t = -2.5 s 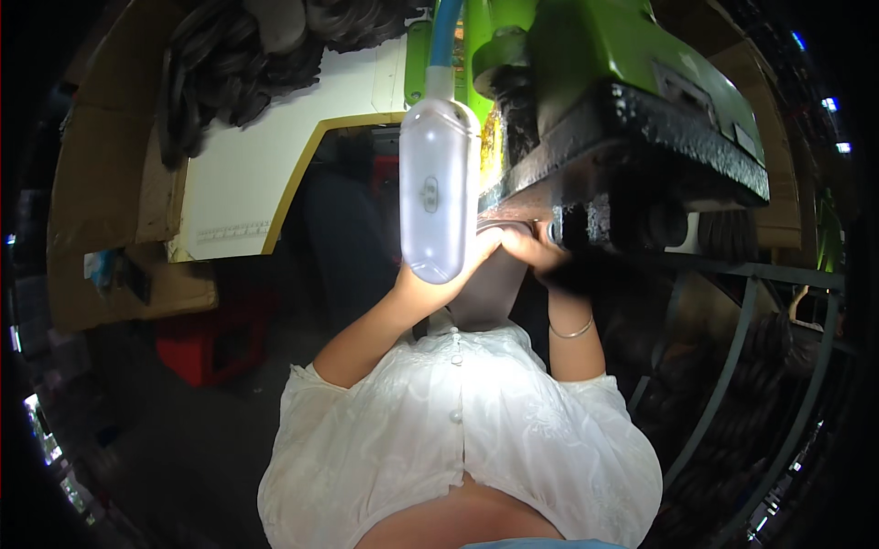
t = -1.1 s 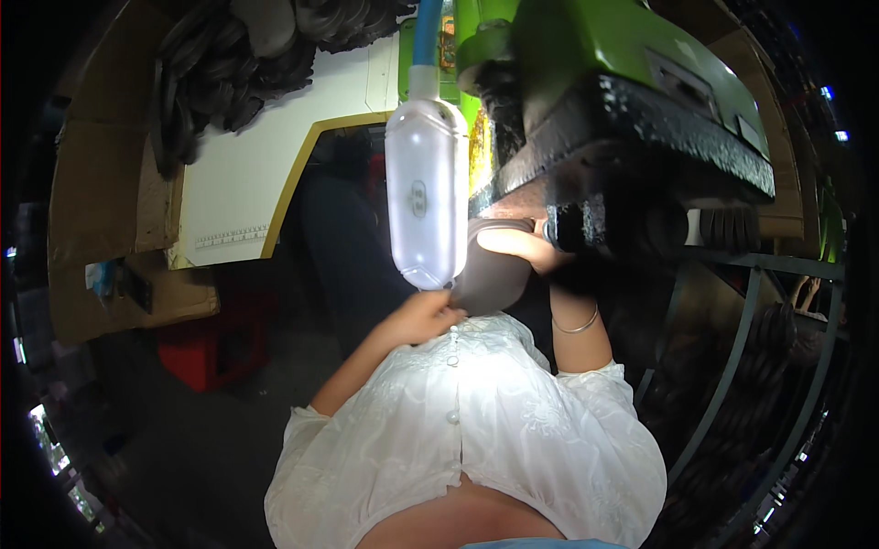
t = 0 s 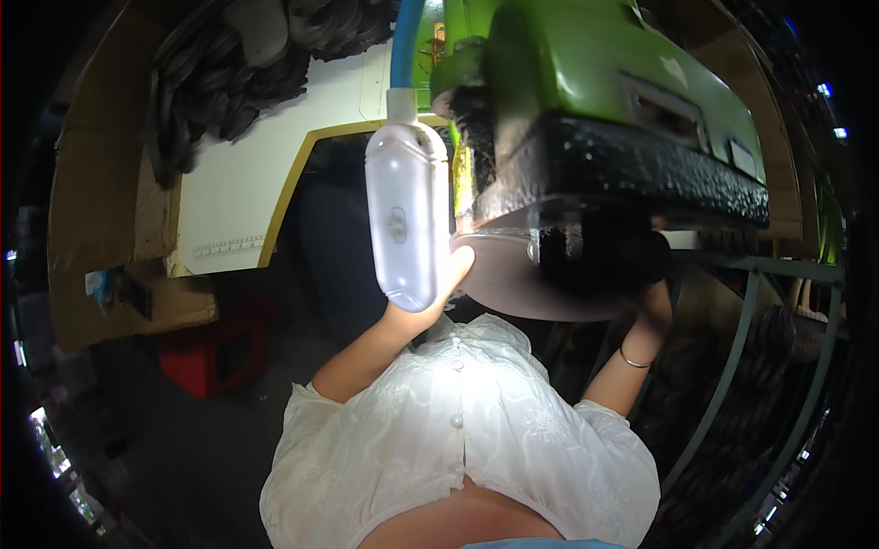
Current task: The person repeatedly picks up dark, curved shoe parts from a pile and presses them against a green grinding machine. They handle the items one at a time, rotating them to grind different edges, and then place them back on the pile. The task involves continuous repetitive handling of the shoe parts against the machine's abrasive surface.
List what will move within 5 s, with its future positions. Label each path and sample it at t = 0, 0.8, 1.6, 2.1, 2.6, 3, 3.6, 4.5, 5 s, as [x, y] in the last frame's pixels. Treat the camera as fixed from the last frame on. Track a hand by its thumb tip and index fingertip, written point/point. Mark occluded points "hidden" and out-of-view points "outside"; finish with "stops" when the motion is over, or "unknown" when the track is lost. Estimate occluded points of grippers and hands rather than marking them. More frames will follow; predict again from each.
stack of dark brown soles: [543, 279] [714, 189] hidden hidden hidden hidden hidden hidden hidden
stack of dark brown soles: hidden hidden [498, 255] [539, 265] [469, 275] [421, 274] [505, 280] [439, 278] [404, 259]
left hand: [470, 252]/[459, 219] [408, 211]/[406, 204] [502, 262]/[496, 224] [494, 271]/[482, 236] [395, 260]/[396, 239] [339, 267]/[347, 262] [457, 288]/[447, 254] [374, 272]/[381, 254] [375, 291]/[355, 266]
right hand: [625, 288]/[614, 263] [685, 203]/[700, 206] [482, 282]/[538, 219] [661, 252]/[638, 224] [590, 287]/[575, 256] [537, 267]/[526, 239] [631, 282]/[616, 247] [563, 279]/[552, 247] [498, 228]/[477, 205]

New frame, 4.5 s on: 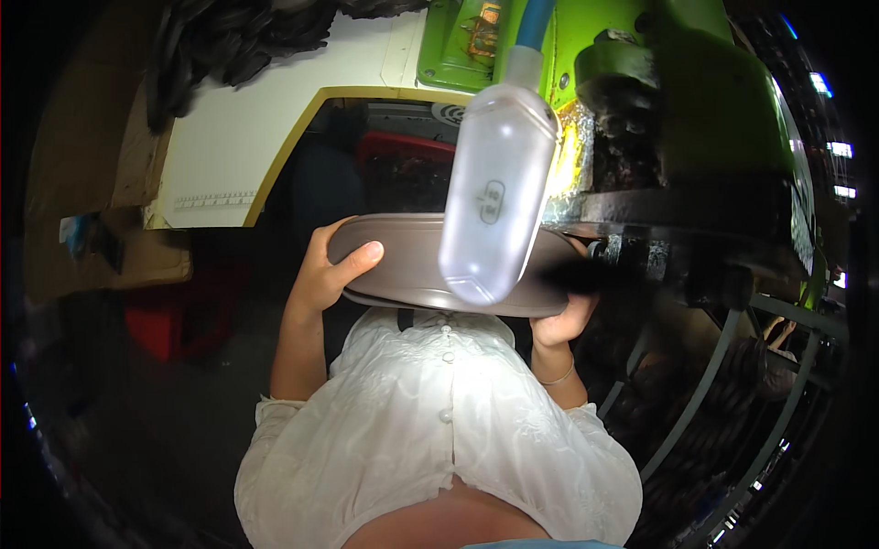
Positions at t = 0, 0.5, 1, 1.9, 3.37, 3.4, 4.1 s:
stack of dark brown soles: [446, 264] [408, 238] hidden hidden hidden hidden hidden
stack of dark brown soles: hidden hidden hidden [491, 266] [458, 270] [458, 270] [511, 281]
left hand: [379, 248]/[387, 229] [373, 267]/[354, 238] [452, 221]/[447, 199] [461, 312]/[461, 294] [360, 273]/[374, 254] [365, 279]/[380, 261] [482, 262]/[482, 233]
right hand: [569, 283]/[561, 249] [510, 221]/[489, 194] [609, 220]/[626, 200] [494, 251]/[496, 229] [537, 258]/[529, 242] [528, 254]/[522, 238] [553, 323]/[555, 268]

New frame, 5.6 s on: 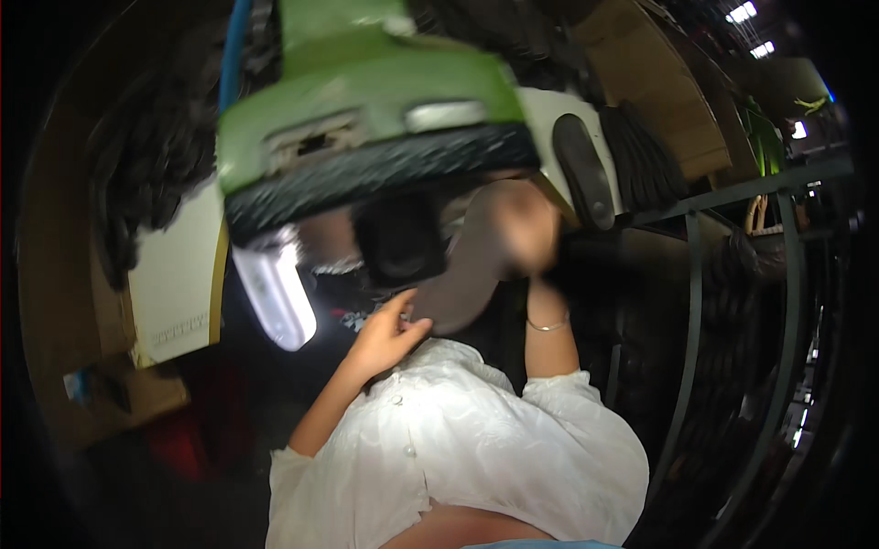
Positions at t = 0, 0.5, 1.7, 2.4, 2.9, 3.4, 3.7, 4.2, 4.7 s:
stack of dark brown soles: [470, 264] [592, 174] hidden hidden hidden hidden hidden hidden hidden
stack of dark brown soles: hidden hidden hidden [298, 263] [438, 284] [447, 299] [438, 291] [374, 322] [416, 309]
left hand: [426, 319]/[414, 302] [280, 222]/[270, 212] [196, 226]/[184, 209] [294, 301]/[260, 292] [433, 290]/[422, 273] [379, 296]/[388, 286] [346, 310]/[339, 278] [340, 361]/[345, 339] [393, 271]/[393, 261]
right hand: [496, 199]/[494, 184] [633, 214]/[639, 210] [441, 220]/[445, 203] [393, 315]/[409, 255] [403, 350]/[392, 335] [506, 324]/[497, 286] [536, 269]/[522, 246] [414, 273]/[410, 247] [421, 300]/[404, 273]

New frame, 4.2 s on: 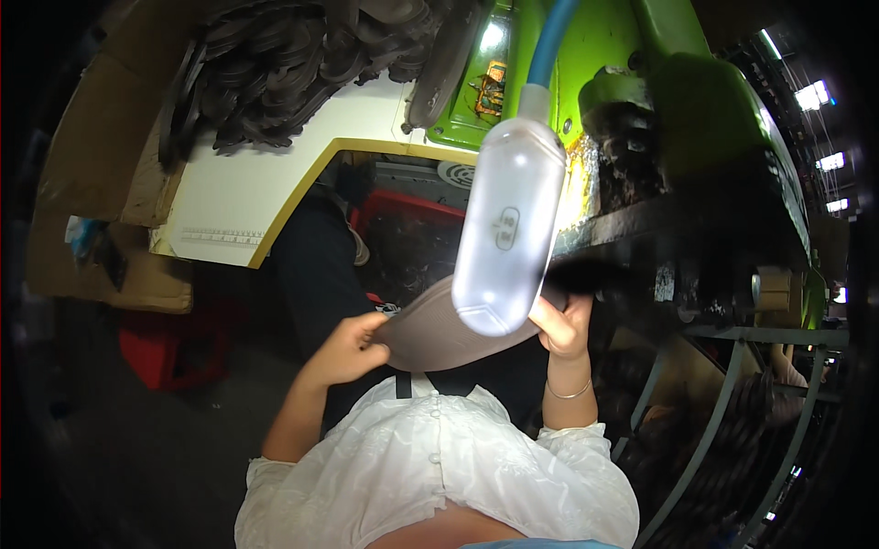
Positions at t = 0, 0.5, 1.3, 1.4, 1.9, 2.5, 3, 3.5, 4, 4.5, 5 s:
stack of dark brown soles: [453, 327] [506, 332] [499, 303] [466, 291] [481, 328] [686, 272] [688, 251] hidden hidden hidden hidden
stack of dark brown soles: [442, 69] [442, 69] [442, 69] [442, 69] [442, 69] [442, 69] [442, 69] [442, 69] [415, 148] [521, 312] [533, 328]
left hand: [390, 350]/[405, 330] [510, 285]/[510, 275] [400, 278]/[406, 262] [361, 264]/[372, 251] [424, 365]/[436, 348] [417, 258]/[412, 253] [419, 266]/[417, 257] [432, 118]/[396, 81] [374, 211]/[352, 185] [530, 326]/[524, 296] [484, 302]/[489, 294]
right hand: [521, 296]/[531, 268] [511, 325]/[503, 291] [614, 294]/[605, 259] [581, 299]/[575, 264] [501, 300]/[493, 285] [700, 314]/[709, 307] [664, 272]/[699, 256] [618, 261]/[624, 259] [497, 286]/[505, 270] [436, 369]/[429, 358] [586, 376]/[588, 344]

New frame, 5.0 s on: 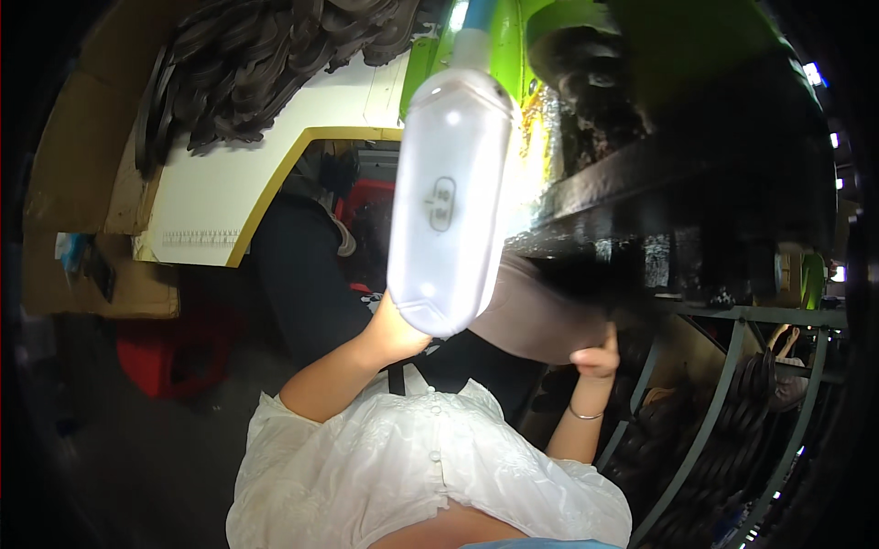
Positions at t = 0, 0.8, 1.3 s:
stack of dark brown soles: [519, 313] [459, 304] [484, 321]
left hand: [464, 289]/[469, 280] [363, 330]/[372, 317] [493, 278]/[492, 262]
right hand: [580, 360]/[580, 326] [527, 292]/[531, 255] [503, 274]/[496, 253]

